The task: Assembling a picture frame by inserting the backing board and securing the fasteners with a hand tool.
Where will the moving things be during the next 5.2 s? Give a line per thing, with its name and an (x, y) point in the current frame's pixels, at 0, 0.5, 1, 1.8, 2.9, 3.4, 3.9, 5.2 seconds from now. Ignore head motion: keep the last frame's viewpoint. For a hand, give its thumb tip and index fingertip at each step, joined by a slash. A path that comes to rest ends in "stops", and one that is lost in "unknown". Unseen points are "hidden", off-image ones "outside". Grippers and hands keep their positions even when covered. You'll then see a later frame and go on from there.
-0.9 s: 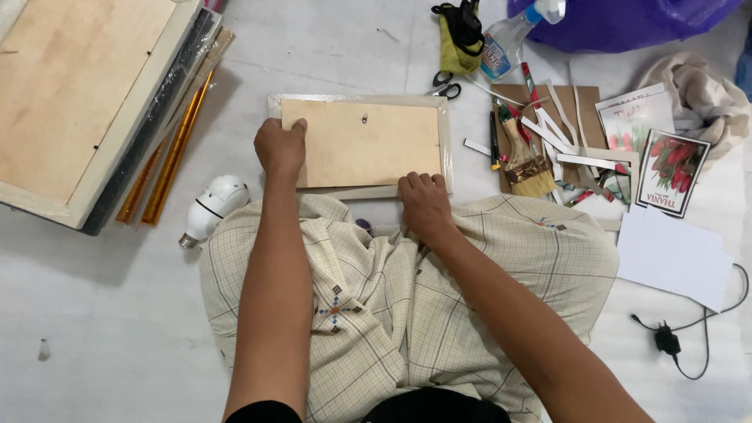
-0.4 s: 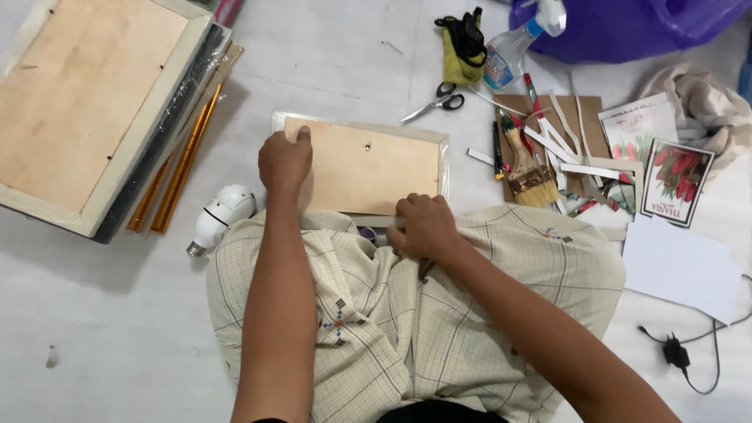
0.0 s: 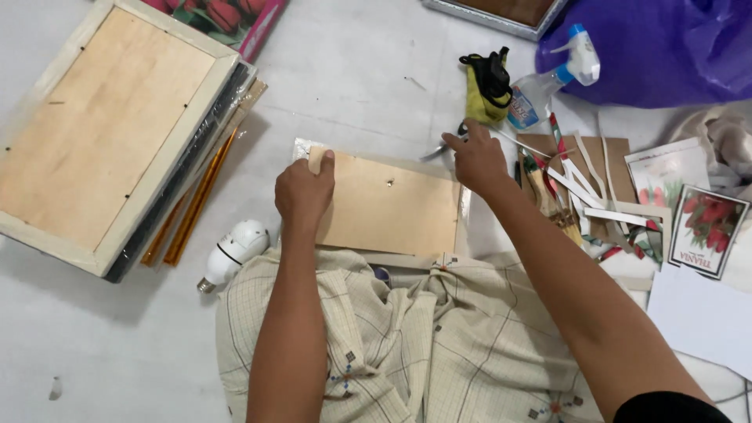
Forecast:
small wooden backing board: (385, 204) (384, 191) (383, 190) (387, 189) (387, 186) (386, 188) (391, 191) (395, 189)
black-handled scissors: (448, 145) (455, 111) (459, 119) stops
left hand: (329, 156)/(313, 172) (323, 149)/(313, 169) (325, 162)/(312, 171) (331, 154)/(322, 165) (330, 153)/(320, 164) (334, 180)/(325, 180) (340, 185)/(335, 181) (348, 179)/(344, 177)
right hand: (459, 155)/(449, 137) (460, 145)/(467, 140) (463, 235)/(464, 201) (459, 239)/(462, 201) stops

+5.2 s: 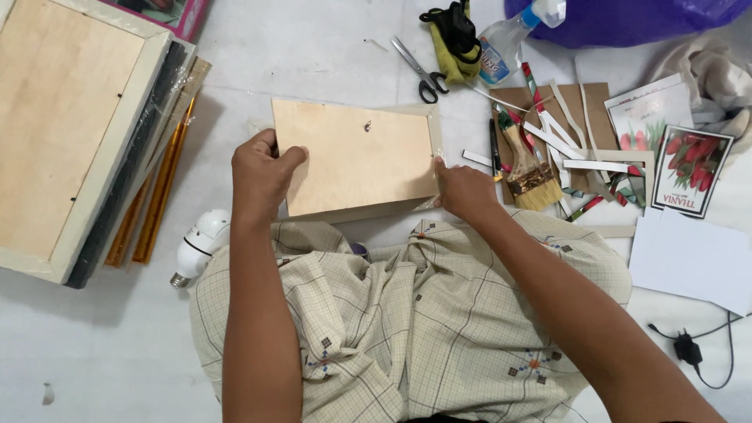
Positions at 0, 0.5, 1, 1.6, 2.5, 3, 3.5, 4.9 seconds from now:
small wooden backing board: (357, 156) (365, 151) (357, 154) (351, 162) (351, 167) (349, 167) (348, 164) (331, 148)
left hand: (304, 151)/(301, 150) (329, 168)/(323, 147) (304, 164)/(300, 156) (290, 158)/(273, 168) (282, 171)/(267, 177) (279, 170)/(265, 178) (271, 165)/(260, 171) (236, 134)/(224, 141)
right hand: (437, 203)/(440, 162) (439, 202)/(441, 162) (437, 201)/(440, 162) (437, 203)/(440, 162) (437, 202)/(439, 163) (436, 203)/(439, 163) (436, 201)/(439, 162) (440, 162)/(443, 152)

